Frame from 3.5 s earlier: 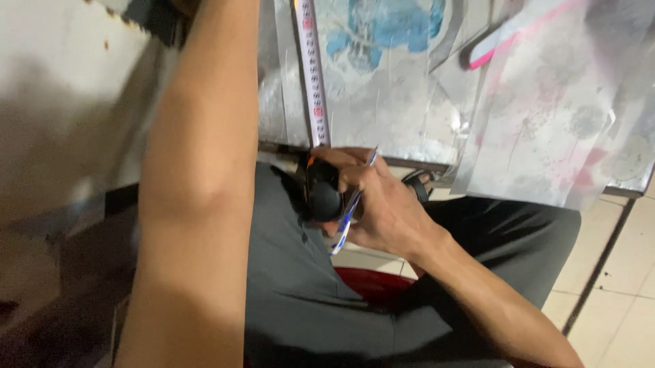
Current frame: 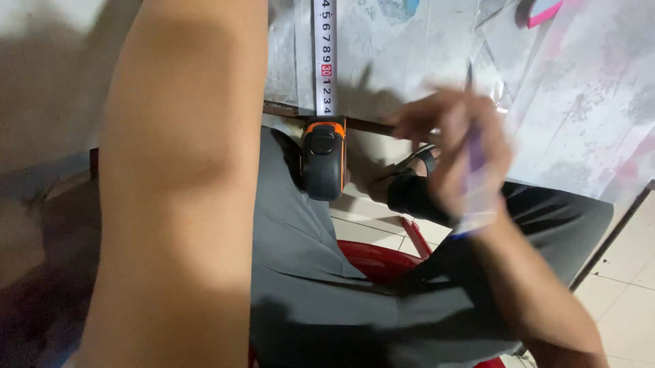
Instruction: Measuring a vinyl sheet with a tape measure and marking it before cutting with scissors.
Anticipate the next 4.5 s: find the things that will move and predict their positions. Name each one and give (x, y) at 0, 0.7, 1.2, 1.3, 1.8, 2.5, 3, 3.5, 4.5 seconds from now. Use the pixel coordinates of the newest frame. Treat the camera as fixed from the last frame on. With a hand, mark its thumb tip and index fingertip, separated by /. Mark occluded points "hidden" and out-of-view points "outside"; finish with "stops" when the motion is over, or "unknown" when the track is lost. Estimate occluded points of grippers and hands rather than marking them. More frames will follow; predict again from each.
black and orange tape measure: hidden (350, 178) outside outside outside outside outside outside outside
blue and white pen: (473, 158) (405, 216) hidden hidden outside outside (644, 76) stops
plain frosted plastic sheet: (588, 102) (588, 102) (588, 102) (588, 102) (588, 102) (621, 56) (598, 67) (572, 48) outside
right hand: (458, 115)/(428, 99) (333, 225)/(388, 206) (648, 191)/outside outside outside outside outside outside (623, 93)/outside

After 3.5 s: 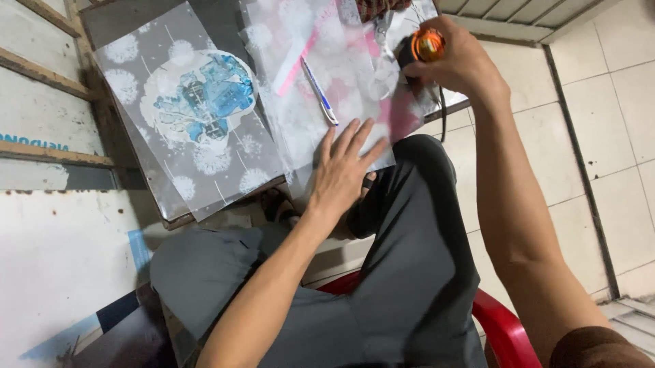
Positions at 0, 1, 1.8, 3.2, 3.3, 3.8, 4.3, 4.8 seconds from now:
large metal scissors: (387, 56) (368, 70) (446, 148) (390, 185) (392, 185) (394, 182) stops
dandelion-patterned vinyl sheet: (192, 107) (192, 107) (187, 109) (260, 126) (267, 127) (278, 128) stops
plain frosted plastic sheet: (322, 87) (323, 81) (326, 118) stops
left hand: (362, 177)/(385, 135) (307, 117)/(314, 127) (198, 165)/(144, 168) (349, 133)/(342, 125) (355, 133)/(346, 126) (373, 132)/(358, 125) (373, 136)/(376, 138) (377, 133)/(377, 144)
right hand: (408, 71)/(422, 26) (362, 88)/(392, 69) (436, 197)/(445, 187) (389, 218)/(390, 211) (390, 220)/(391, 213) (390, 216)/(394, 209) (388, 212)/(393, 206) (384, 211)/(390, 207)

